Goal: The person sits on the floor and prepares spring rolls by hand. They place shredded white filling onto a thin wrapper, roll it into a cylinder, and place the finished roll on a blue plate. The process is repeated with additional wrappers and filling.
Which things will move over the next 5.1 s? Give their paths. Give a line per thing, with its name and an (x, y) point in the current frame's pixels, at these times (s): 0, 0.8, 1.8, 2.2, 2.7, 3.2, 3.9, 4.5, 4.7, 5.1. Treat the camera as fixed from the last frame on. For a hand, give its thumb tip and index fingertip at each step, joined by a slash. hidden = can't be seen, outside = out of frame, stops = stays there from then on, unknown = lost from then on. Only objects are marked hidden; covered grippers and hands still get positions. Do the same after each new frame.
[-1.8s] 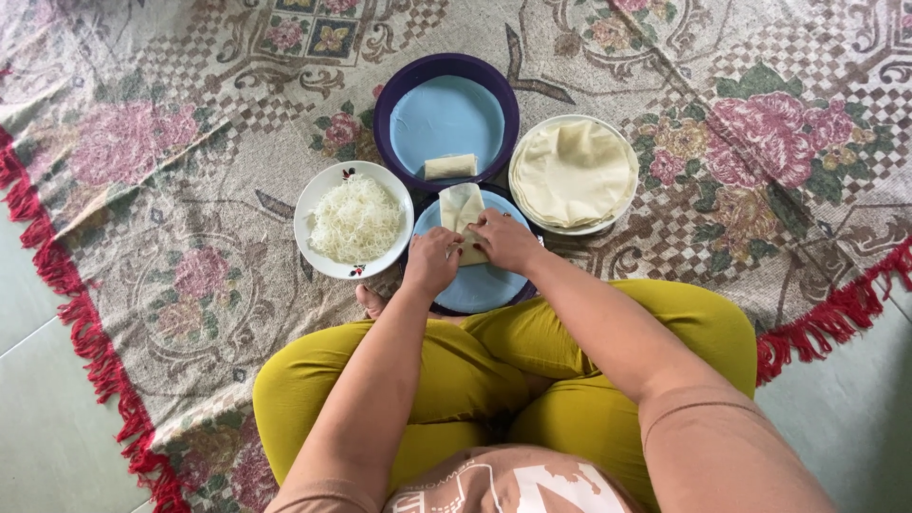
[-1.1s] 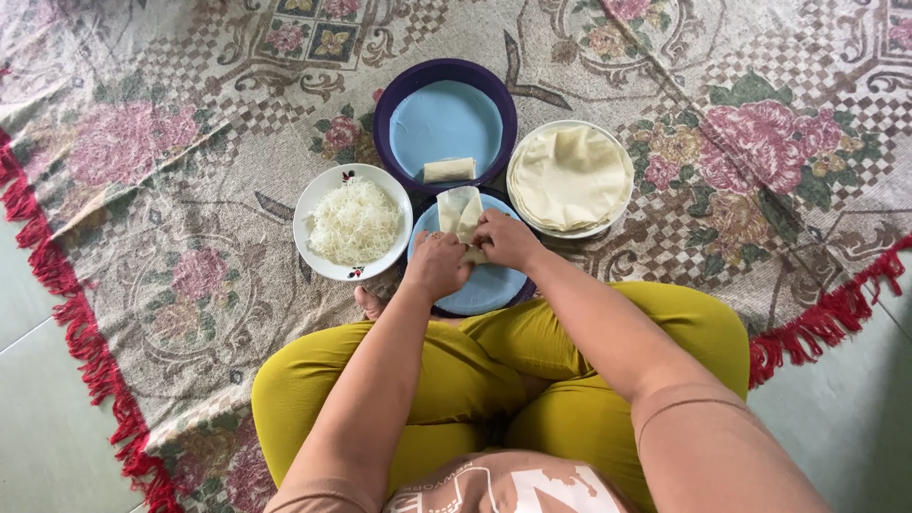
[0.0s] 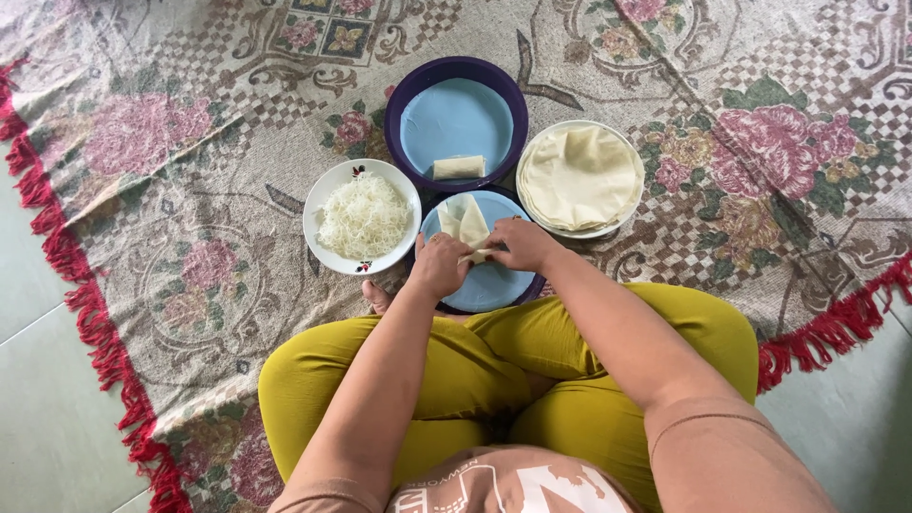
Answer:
left hand: (470, 260)/(472, 252) (457, 248)/(456, 243) (462, 259)/(464, 254) (461, 250)/(458, 249) (455, 252)/(452, 248) (452, 244)/(455, 231) (455, 247)/(455, 241) (454, 246)/(460, 245) (460, 243)/(458, 231) (466, 224)/(459, 236)
right hand: (485, 254)/(484, 250) (476, 238)/(481, 241) (478, 258)/(479, 254) (477, 243)/(480, 241) (474, 250)/(475, 242) (476, 236)/(465, 229) (472, 248)/(468, 238) (472, 253)/(469, 244) (475, 248)/(471, 238) (480, 235)/(472, 228)

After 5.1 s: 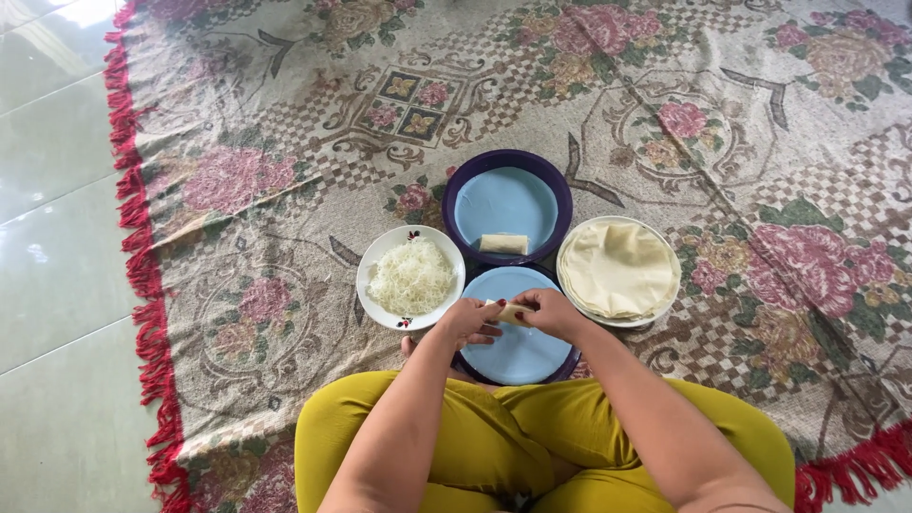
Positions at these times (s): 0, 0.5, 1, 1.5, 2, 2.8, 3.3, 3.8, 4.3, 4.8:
hand-rolled spring roll: (507, 312) (510, 310) (509, 317) (513, 317) (519, 302) (493, 234) (486, 232) (483, 229) (487, 228) (504, 226)
left hand: (505, 302)/(495, 311) (517, 314)/(504, 299) (515, 317)/(500, 292) (512, 323)/(500, 292) (506, 288)/(488, 266) (465, 249)/(468, 254) (460, 242)/(457, 245) (471, 227)/(471, 222) (475, 227)/(473, 228) (507, 249)/(502, 225)
right hand: (517, 314)/(509, 306) (520, 315)/(513, 308) (512, 321)/(510, 307) (513, 318)/(512, 306) (514, 299)/(514, 293) (494, 229)/(494, 229) (499, 222)/(492, 215) (494, 244)/(491, 228) (488, 243)/(494, 226) (519, 233)/(515, 216)

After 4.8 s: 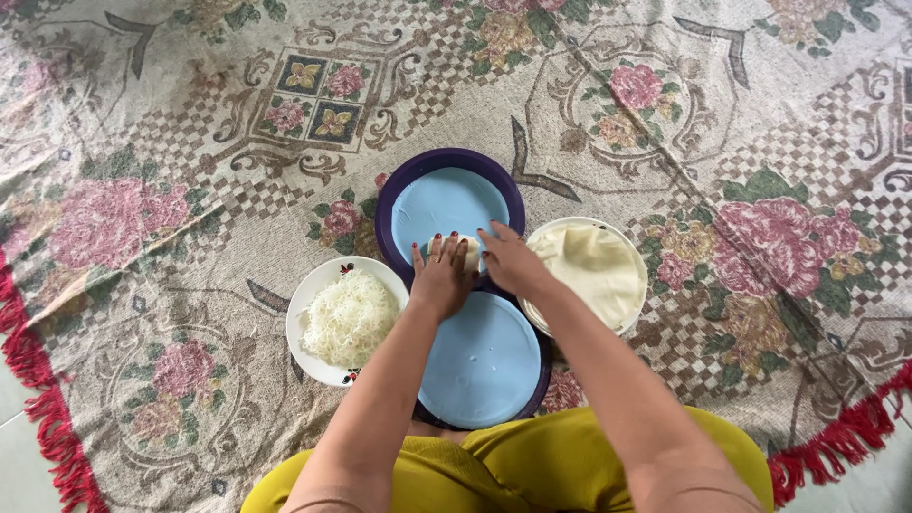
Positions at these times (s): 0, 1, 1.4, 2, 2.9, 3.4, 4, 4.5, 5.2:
thin round wrapper: (589, 272) (591, 262) (585, 259) (508, 340) (483, 347) (481, 347) (481, 352) (486, 357) (489, 307)
left hand: (475, 273)/(465, 243) (479, 404)/(462, 373) (482, 379)/(472, 356) (433, 338)/(437, 342) (458, 375)/(452, 335) (501, 404)/(476, 348) (501, 412)/(478, 348) (495, 411)/(478, 347) (496, 378)/(477, 359)
right hand: (485, 254)/(478, 231) (569, 318)/(570, 298) (574, 304)/(571, 302) (468, 401)/(462, 379) (506, 395)/(498, 350) (483, 354)/(485, 318) (489, 318)/(471, 302) (475, 318)/(473, 323) (528, 321)/(543, 306)

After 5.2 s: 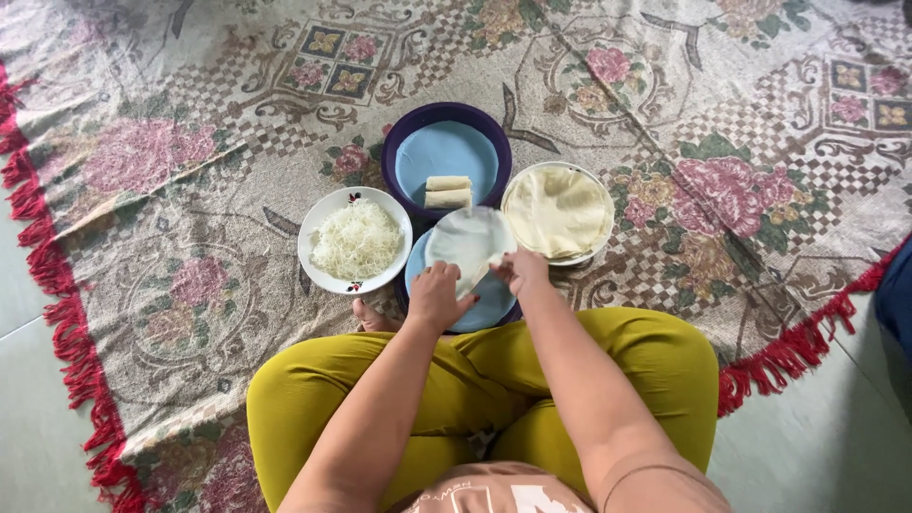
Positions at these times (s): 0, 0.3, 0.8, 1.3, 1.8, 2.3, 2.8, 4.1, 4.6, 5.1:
thin round wrapper: (469, 247) (469, 252) (457, 254) (450, 256) (458, 256) (465, 264) stops
left hand: (472, 296)/(456, 280) (455, 285)/(453, 287) (451, 304)/(451, 300) (442, 295)/(453, 289) (435, 304)/(447, 288) (461, 300)/(446, 271) (462, 311)/(449, 272) (424, 273)/(421, 256) (380, 254)/(382, 257) (365, 229)/(371, 224)
right hand: (503, 257)/(517, 250) (492, 286)/(506, 277) (501, 255)/(509, 247) (481, 286)/(498, 250) (506, 269)/(506, 250) (505, 280)/(520, 249) (504, 290)/(514, 277) (481, 290)/(468, 262) (478, 280)/(473, 267) (476, 274)/(470, 266)

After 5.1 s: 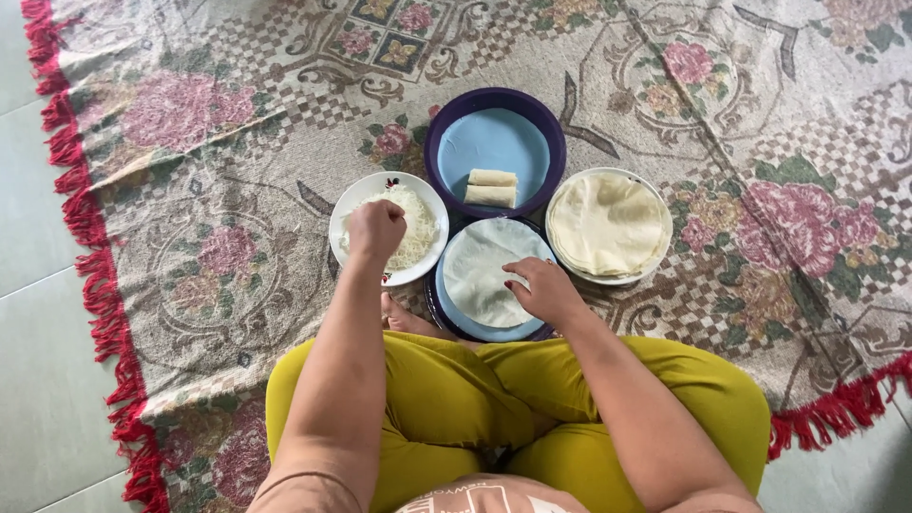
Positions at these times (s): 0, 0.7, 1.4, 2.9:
left hand: (397, 216)/(403, 212) (383, 231)/(382, 217) (395, 215)/(396, 213) (388, 232)/(392, 224)
right hand: (508, 282)/(502, 272) (507, 281)/(500, 271) (503, 279)/(496, 271) (412, 218)/(411, 218)

